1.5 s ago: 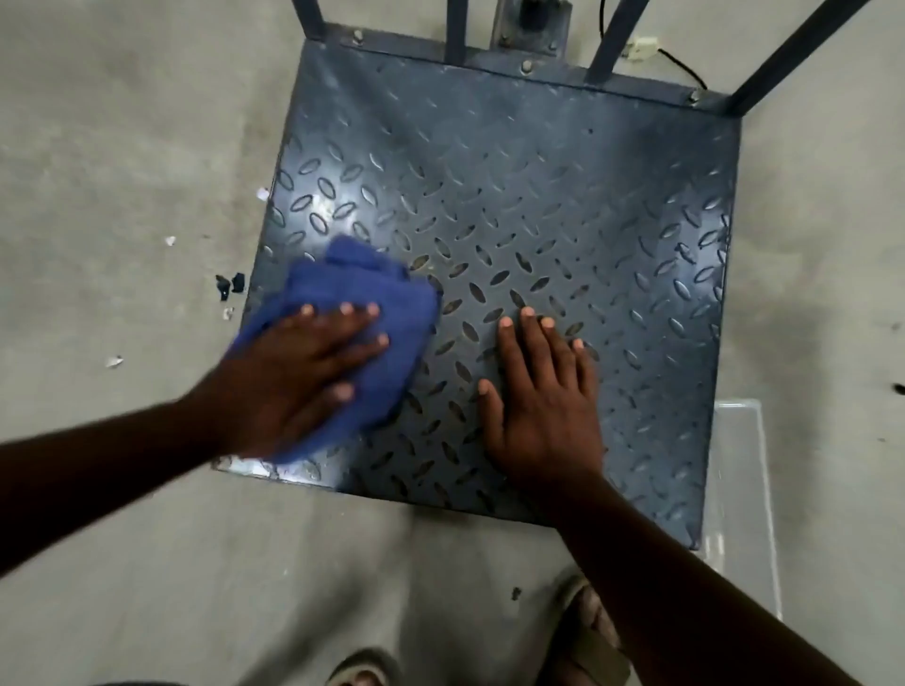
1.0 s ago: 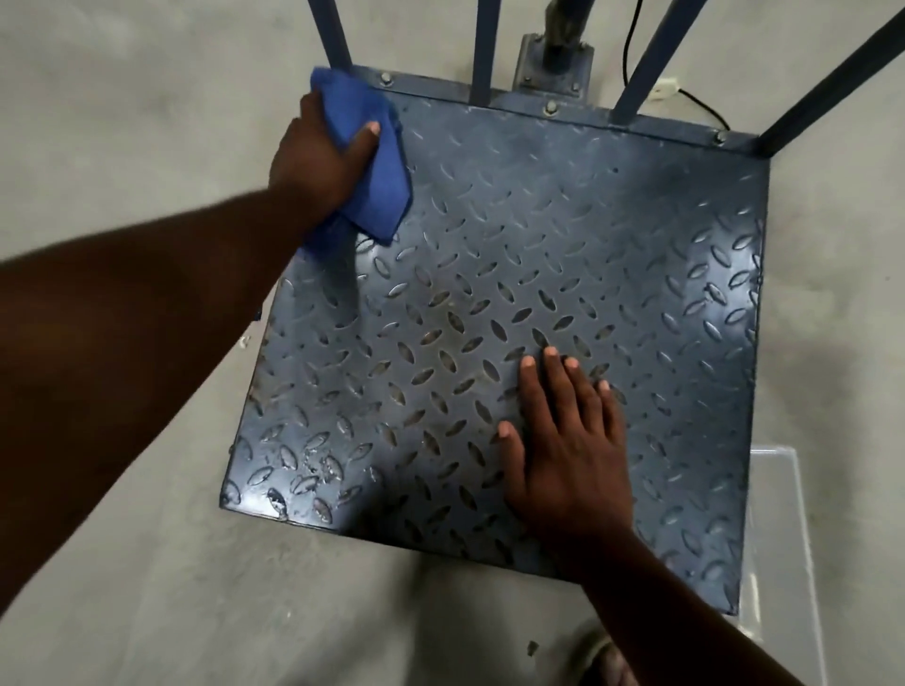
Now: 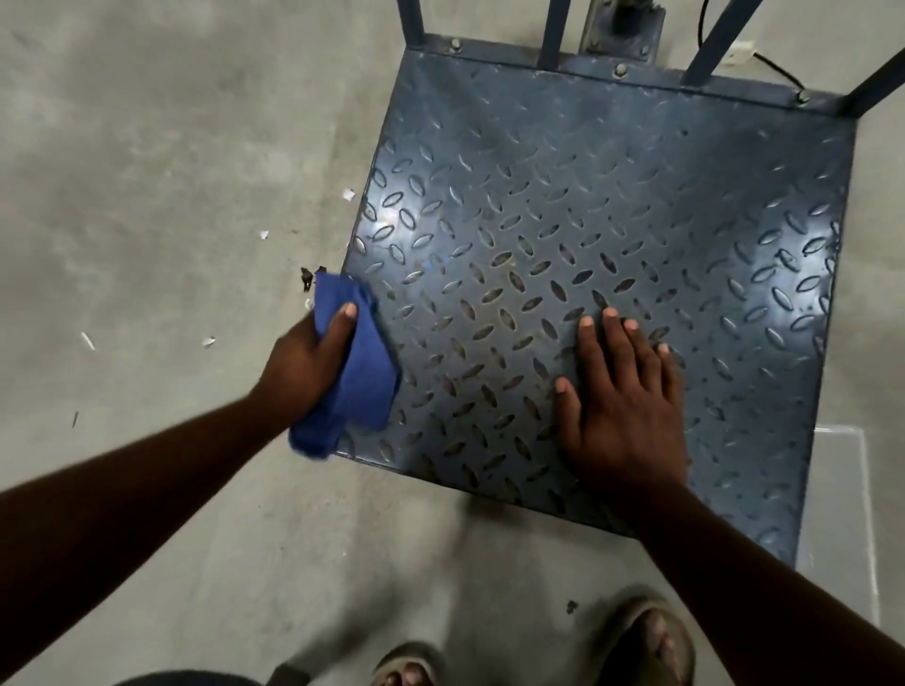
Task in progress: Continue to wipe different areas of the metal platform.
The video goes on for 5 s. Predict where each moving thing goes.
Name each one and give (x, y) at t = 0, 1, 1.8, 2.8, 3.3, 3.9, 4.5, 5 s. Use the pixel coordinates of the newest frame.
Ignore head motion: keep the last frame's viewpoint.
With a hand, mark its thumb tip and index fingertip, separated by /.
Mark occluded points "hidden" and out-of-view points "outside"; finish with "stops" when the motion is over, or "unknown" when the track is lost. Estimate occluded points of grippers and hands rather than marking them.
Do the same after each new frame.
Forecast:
blue cleaning cloth: (351, 365) (493, 425) (466, 395) (483, 422) (483, 422) (565, 450) (553, 448) (720, 504)
left hand: (350, 307)/(354, 322) (483, 506)/(518, 446) (457, 464)/(477, 390) (429, 360)/(425, 297) (419, 359)/(398, 290) (408, 354)/(393, 293) stops
right hand: (568, 378)/(600, 320) (573, 377)/(599, 318) (579, 376)/(597, 319) (582, 374)/(599, 321) (575, 386)/(592, 322) (583, 529)/(555, 464) (564, 516)/(523, 468) (703, 561)/(742, 485)

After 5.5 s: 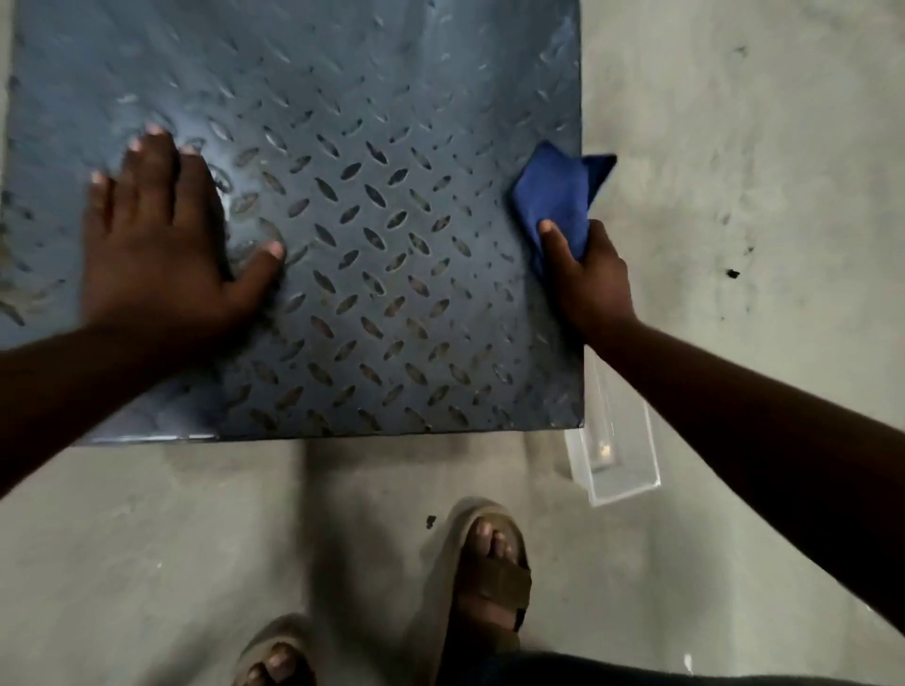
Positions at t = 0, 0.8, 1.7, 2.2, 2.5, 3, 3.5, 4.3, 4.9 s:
blue cleaning cloth: (556, 205) outside outside (549, 9) outside outside outside outside (19, 25)
left hand: (270, 241)/(177, 143) (270, 234)/(179, 141) (267, 236)/(177, 141) (268, 234)/(180, 141) (266, 236)/(180, 145) (267, 231)/(177, 132) (266, 231)/(186, 142) (272, 248)/(201, 161) (259, 256)/(196, 192)
right hand: (548, 222)/(562, 233) outside outside outside outside outside (36, 28)/outside outside/(26, 102) outside/(43, 156)

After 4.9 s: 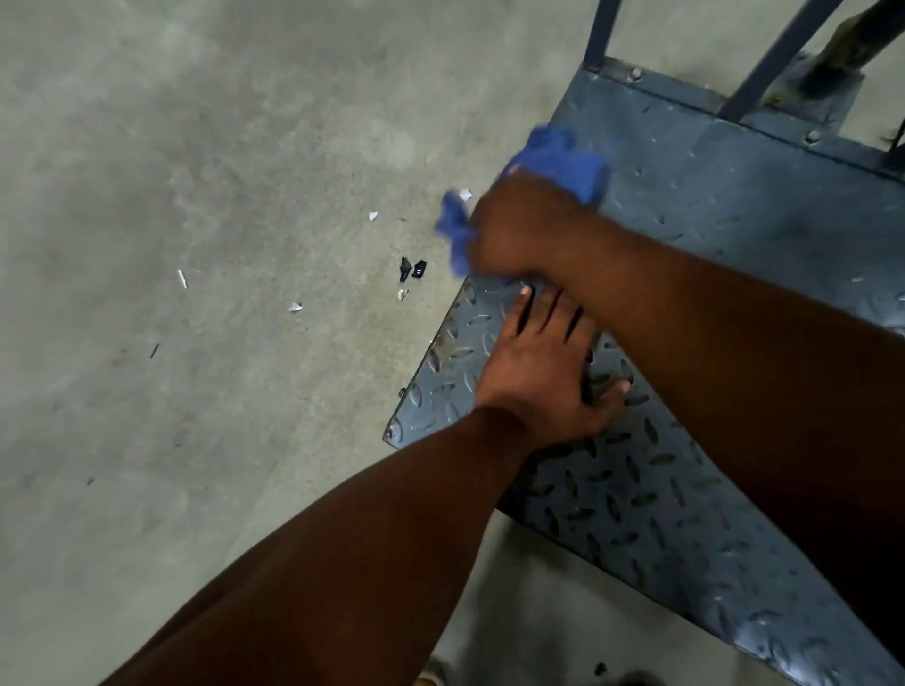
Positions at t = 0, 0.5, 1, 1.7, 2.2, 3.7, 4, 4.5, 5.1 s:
blue cleaning cloth: (530, 181) (752, 179) (899, 241) (639, 239) outside (582, 128) (517, 214) (884, 188) outside
left hand: (608, 388)/(571, 312) (628, 377)/(593, 277) (626, 373)/(593, 276) (621, 374)/(584, 286) (629, 374)/(593, 279) (626, 374)/(597, 276) (622, 381)/(591, 304) (625, 373)/(589, 276) (628, 376)/(591, 280)
right hand: (471, 267)/(496, 262) (717, 199)/(756, 155) (846, 237)/(899, 205) (641, 281)/(648, 225) (860, 238)/(898, 201) (553, 146)/(559, 121) (473, 259)/(472, 238) outside outside

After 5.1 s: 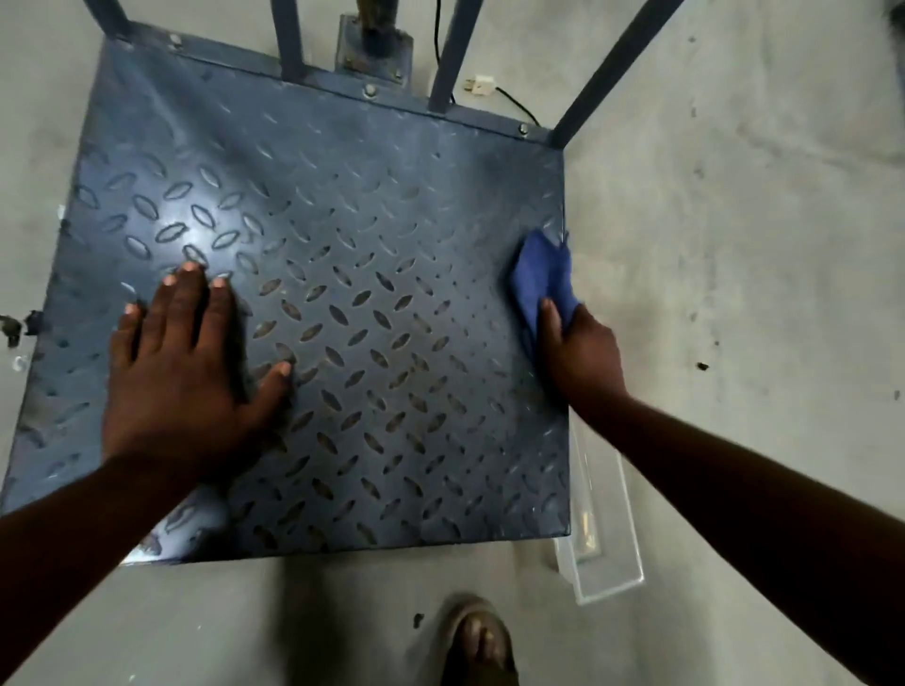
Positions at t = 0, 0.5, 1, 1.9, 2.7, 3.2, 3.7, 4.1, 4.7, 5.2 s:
blue cleaning cloth: (543, 283) (543, 161) (548, 200) (480, 618) (360, 437) (297, 428) (202, 439) (304, 443) (33, 515) (24, 494)
left hand: (282, 357)/(205, 274) (280, 358)/(210, 274) (281, 358)/(209, 274) (280, 355)/(206, 271) (280, 356)/(212, 277) (302, 548)/(353, 467) (225, 538)/(273, 472) (276, 528)/(347, 492) (25, 466)/(39, 454) (8, 407)/(42, 435)
right hand: (546, 306)/(560, 333) (545, 167)/(557, 167) (542, 198)/(547, 226) (496, 605)/(515, 639) (453, 402)/(460, 339) (456, 398)/(459, 337) stops

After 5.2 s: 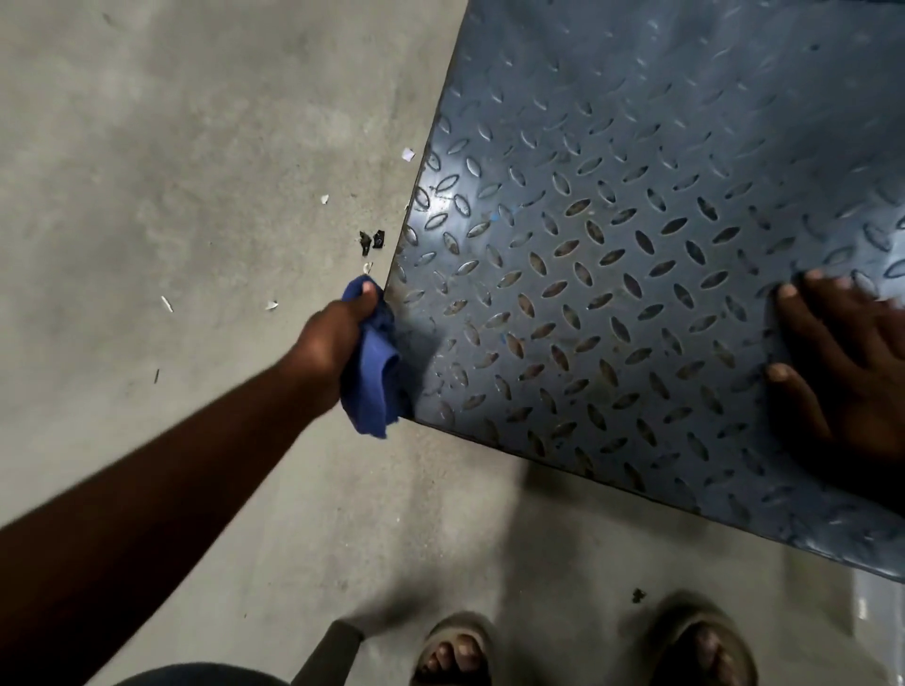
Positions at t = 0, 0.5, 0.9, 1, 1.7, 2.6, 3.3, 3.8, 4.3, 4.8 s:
blue cleaning cloth: (372, 356) (440, 198) (428, 175) (463, 128) (468, 142) (453, 78) (469, 35) (721, 66) (511, 97) (527, 100)
left hand: (377, 288)/(392, 313) (457, 192)/(439, 154) (486, 218)/(461, 152) (502, 130)/(455, 73) (563, 185)/(538, 118) (535, 98)/(475, 30) (559, 52)/outside (802, 130)/(797, 62) (587, 172)/(586, 97) (622, 140)/(607, 70)
right hand: (781, 361)/(801, 286) (780, 360)/(801, 284) (781, 366)/(801, 288) (781, 364)/(801, 288) (774, 367)/(798, 287) (727, 268)/(776, 191) stops

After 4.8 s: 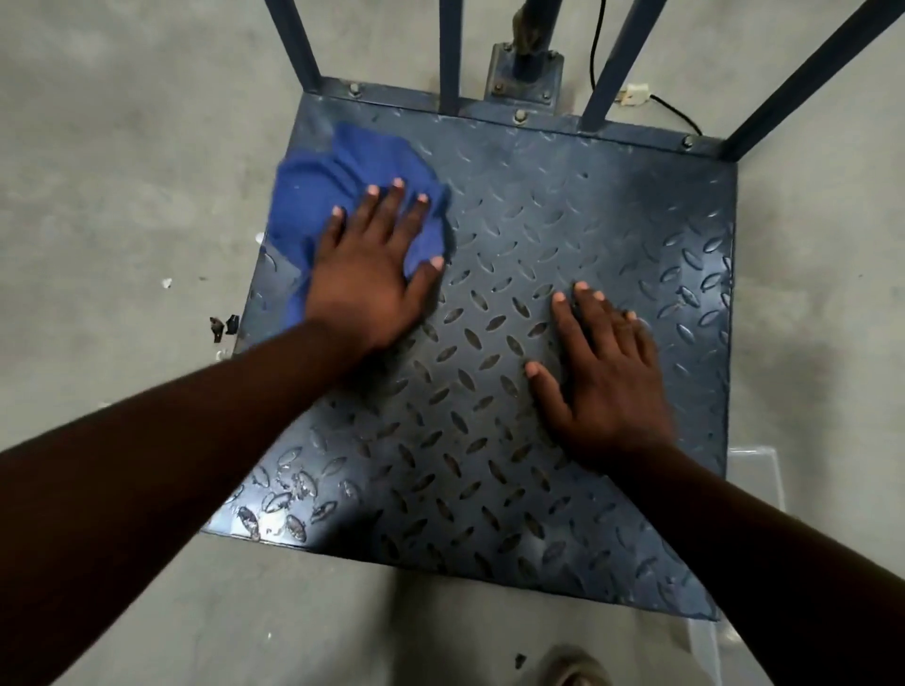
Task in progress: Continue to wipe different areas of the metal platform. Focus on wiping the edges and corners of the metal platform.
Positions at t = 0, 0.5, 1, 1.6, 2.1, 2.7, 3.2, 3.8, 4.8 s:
blue cleaning cloth: (356, 209) (304, 203) (305, 405) (515, 284) (506, 283) (635, 212) (457, 182) (458, 201) (702, 327)
left hand: (438, 252)/(423, 189) (371, 255)/(360, 190) (340, 508)/(372, 422) (443, 342)/(425, 251) (391, 344)/(355, 262) (390, 342)/(349, 258) (386, 344)/(352, 266) (387, 347)/(350, 267) (389, 349)/(341, 260)
right hand: (537, 362)/(567, 293) (537, 362)/(569, 294) (539, 360)/(572, 291) (541, 361)/(575, 309) (534, 350)/(602, 270) (550, 233)/(598, 175) (419, 206)/(434, 152) (418, 232)/(437, 178) (708, 311)/(699, 320)

